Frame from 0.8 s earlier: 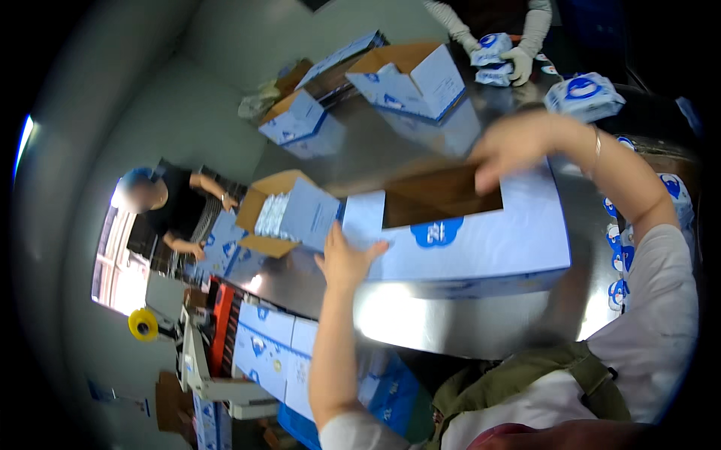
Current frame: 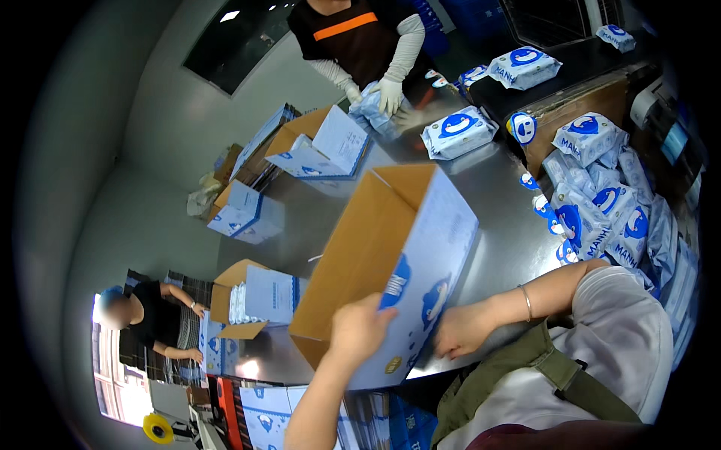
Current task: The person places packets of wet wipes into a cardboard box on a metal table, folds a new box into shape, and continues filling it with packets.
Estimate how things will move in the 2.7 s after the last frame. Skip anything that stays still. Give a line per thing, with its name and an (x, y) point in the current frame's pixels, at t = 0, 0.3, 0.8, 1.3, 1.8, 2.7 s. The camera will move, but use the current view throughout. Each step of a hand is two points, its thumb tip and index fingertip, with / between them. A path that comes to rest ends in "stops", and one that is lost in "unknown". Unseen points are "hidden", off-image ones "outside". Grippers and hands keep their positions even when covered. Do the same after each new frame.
blue and white cardboard box: (385, 273) (397, 275) (359, 271) (342, 271) (342, 274) (346, 266)
blue and white wet wipes packet: (616, 38) (616, 38) (616, 38) (616, 38) (616, 38) (322, 228)
left hand: (390, 311)/(383, 302) (340, 310)/(312, 283) (310, 325)/(305, 325) (300, 328)/(293, 333) (303, 327)/(297, 331) (290, 304)/(297, 312)
right hand: (456, 355)/(449, 355) (451, 278)/(446, 278) (418, 290)/(396, 264) unknown

